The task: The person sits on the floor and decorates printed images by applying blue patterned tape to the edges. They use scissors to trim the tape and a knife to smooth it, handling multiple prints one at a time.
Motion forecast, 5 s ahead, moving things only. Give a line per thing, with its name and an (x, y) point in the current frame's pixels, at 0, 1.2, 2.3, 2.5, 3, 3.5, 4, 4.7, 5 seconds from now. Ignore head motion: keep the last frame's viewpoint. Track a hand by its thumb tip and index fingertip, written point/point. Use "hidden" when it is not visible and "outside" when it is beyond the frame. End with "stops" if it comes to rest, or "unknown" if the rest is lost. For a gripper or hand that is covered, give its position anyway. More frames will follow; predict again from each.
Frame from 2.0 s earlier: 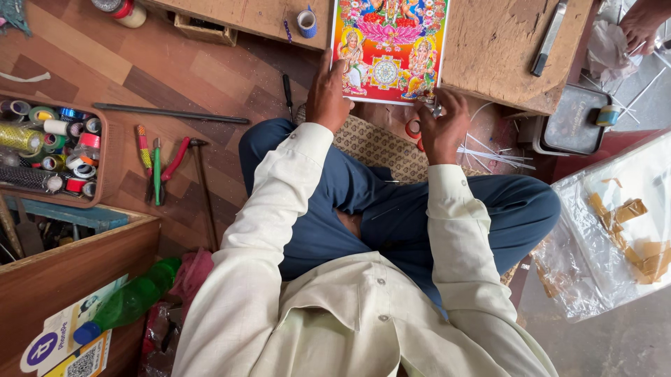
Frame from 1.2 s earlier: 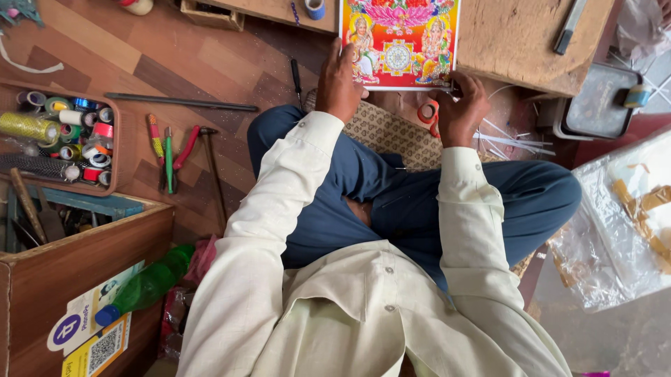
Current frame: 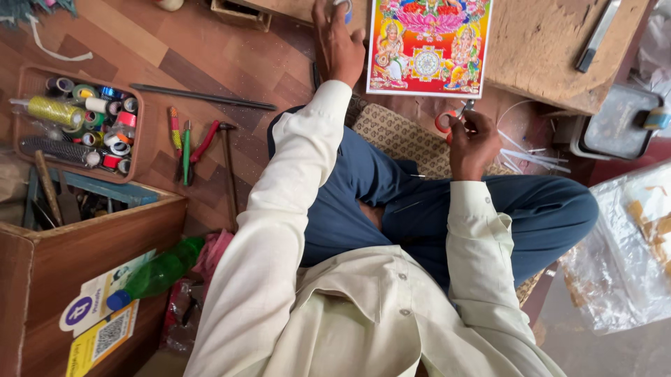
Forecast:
clear plastic sheet: hidden hidden hidden hidden hidden hidden (522, 221) (435, 35) (431, 25)
large plastic bag of sheets with brown tape: (626, 246) (614, 273) outside outside outside (649, 241) stops
left hand: (359, 25)/outside (542, 251)/(580, 241) (620, 289)/(629, 287) (621, 291)/(638, 290) (620, 289)/(643, 288) (636, 297)/(657, 277) (501, 209)/(503, 199) (416, 8)/outside (395, 32)/outside
right hand: (453, 118)/(467, 111) (579, 302)/(568, 296) (631, 240)/(640, 246) (639, 238)/(649, 243) (631, 242)/(647, 246) (569, 277)/(576, 282) (436, 251)/(446, 242) (499, 82)/(499, 78) (481, 73)/(486, 70)

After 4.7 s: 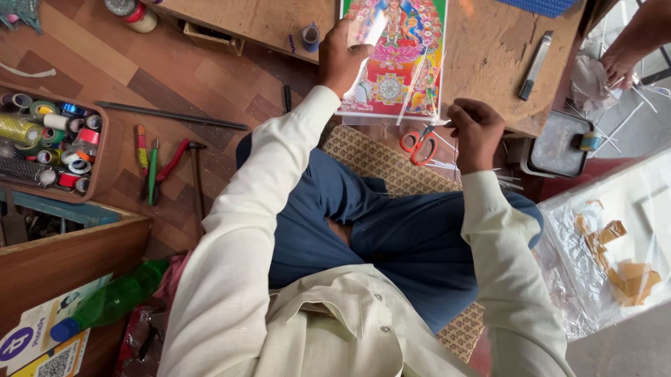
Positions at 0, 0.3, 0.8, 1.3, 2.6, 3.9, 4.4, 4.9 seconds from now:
colorful deity print: (395, 48) (393, 52) (391, 85) (392, 82) (392, 74) (393, 85) stops
blue patterned tape roll: (310, 39) (310, 39) (310, 39) (310, 39) (310, 39) (329, 44) (389, 143) (377, 151)
clear plastic sheet: (396, 65) (393, 56) (392, 89) (392, 85) (391, 77) (392, 69) hidden hidden
left hand: (378, 41)/(364, 14) (361, 62)/(343, 15) (335, 117)/(340, 86) (337, 112)/(341, 88) (348, 120)/(340, 95) (335, 48)/(328, 43) (380, 153)/(381, 142) (380, 163)/(366, 160)
right hand: (455, 108)/(455, 105) (440, 100)/(444, 98) (434, 121)/(448, 105) (431, 126)/(439, 110) (429, 129)/(440, 114) (397, 157)/(414, 144) (399, 149)/(397, 140) (392, 148)/(395, 150)

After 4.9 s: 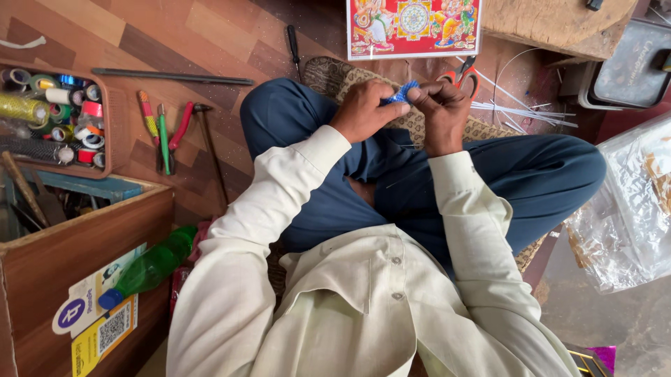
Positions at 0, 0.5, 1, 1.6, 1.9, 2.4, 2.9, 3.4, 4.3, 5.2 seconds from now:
colorful deity print: (414, 21) (414, 21) (414, 21) (414, 21) (414, 21) (414, 21) (414, 21) (409, 13) (415, 3) (402, 17)
blue patterned tape roll: (399, 94) (334, 75) (334, 75) (335, 74) stops
left hand: (404, 109)/(387, 106) (354, 83)/(330, 82) (353, 75)/(344, 66) (354, 76)/(346, 68) (358, 80)/(343, 73) (354, 69)/(344, 69) (354, 67)/(345, 69) (353, 65)/(347, 68) (356, 61)/(353, 61) (356, 60)/(352, 55)
right hand: (417, 89)/(420, 91) (470, 62)/(466, 73) (476, 61)/(471, 73) (473, 62)/(480, 64) (476, 60)/(478, 53) (475, 61)/(479, 51) (476, 60)/(478, 51) (476, 57)/(479, 51) (452, 44)/(479, 38) (487, 52)/(481, 34)

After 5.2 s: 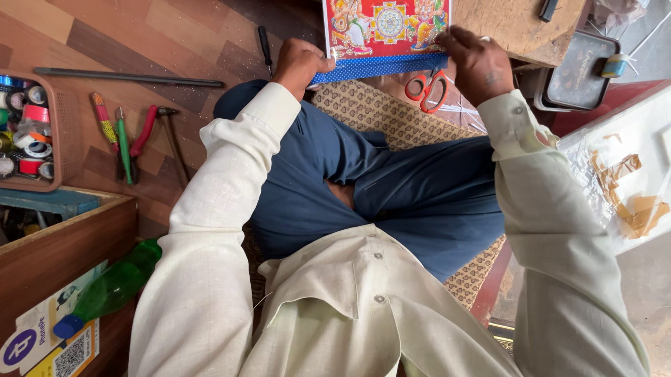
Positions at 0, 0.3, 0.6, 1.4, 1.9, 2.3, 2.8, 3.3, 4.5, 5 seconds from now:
colorful deity print: (388, 23) (392, 28) (393, 13) (398, 24) (399, 27) (398, 29) (399, 30) (399, 34) (397, 11) outside
blue patterned tape roll: (316, 78) (318, 81) (318, 79) (322, 84) (324, 84) (325, 82) (326, 84) (327, 84) hidden outside
orange-handled scissors: (428, 87) (426, 83) (416, 85) (375, 166) (358, 142) (356, 138) (358, 141) (353, 134) (375, 162) (375, 162)
left hand: (331, 62)/(327, 58) (336, 63)/(333, 60) (340, 61)/(336, 59) (339, 69)/(340, 64) (339, 68)/(338, 67) (337, 66)/(338, 66) (335, 63)/(339, 49) (334, 65)/(338, 46) outside (376, 14)/(379, 9)
right hand: (457, 57)/(451, 40) (422, 87)/(444, 82) (419, 79)/(432, 80) (380, 172)/(364, 170) (357, 147)/(348, 146) (353, 143)/(346, 142) (356, 145)/(346, 143) (349, 142)/(344, 135) (394, 99)/(400, 87) (423, 77)/(408, 62)

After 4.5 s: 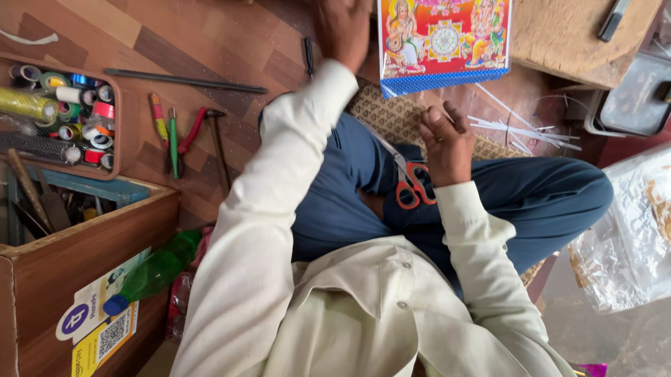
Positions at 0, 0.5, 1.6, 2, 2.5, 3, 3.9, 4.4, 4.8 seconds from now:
colorful deity print: (445, 28) (459, 14) outside outside outside outside (573, 54) (524, 140) (496, 149)
left hand: outside/(351, 12) (422, 31)/(426, 26) (478, 93)/(473, 70) (462, 65)/(455, 49) (444, 102)/(439, 74) (441, 59)/(449, 40) (433, 113)/(450, 79) (377, 58)/(383, 50) (348, 68)/(355, 57)
right hand: (434, 116)/(440, 103) (466, 95)/(451, 79) (622, 14)/outside (481, 94)/(527, 60) (614, 22)/outside (462, 123)/(471, 80) (631, 89)/(623, 54) (622, 76)/(598, 60) (542, 111)/(518, 103)

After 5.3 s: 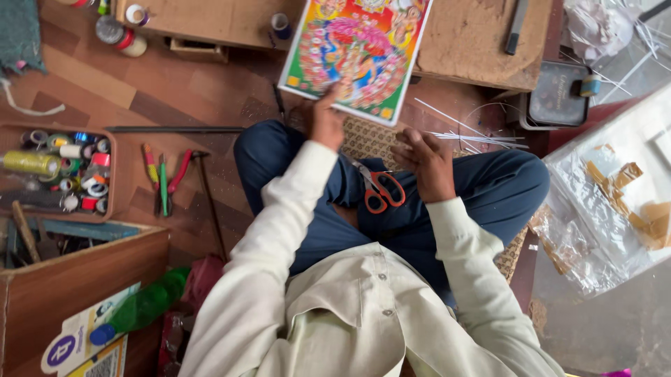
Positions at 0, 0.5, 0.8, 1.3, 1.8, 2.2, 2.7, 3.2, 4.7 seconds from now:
blue patterned tape roll: (280, 25) hidden hidden hidden (290, 26) (363, 89) (374, 117) (368, 121) (320, 109)
left hand: (338, 81)/(327, 69) (354, 85)/(357, 89) (360, 90)/(362, 92) (328, 76)/(307, 60) (301, 32)/(295, 19) (361, 99)/(363, 88) (377, 130)/(373, 120) (373, 133)/(362, 132) (329, 108)/(326, 107)
right hand: (417, 133)/(407, 133) (421, 85)/(406, 95) (415, 84)/(410, 89) (407, 91)/(401, 97) (401, 89)/(396, 94) (398, 105)/(395, 99) (386, 118)/(386, 116) (396, 117)/(398, 117) (439, 100)/(440, 111)

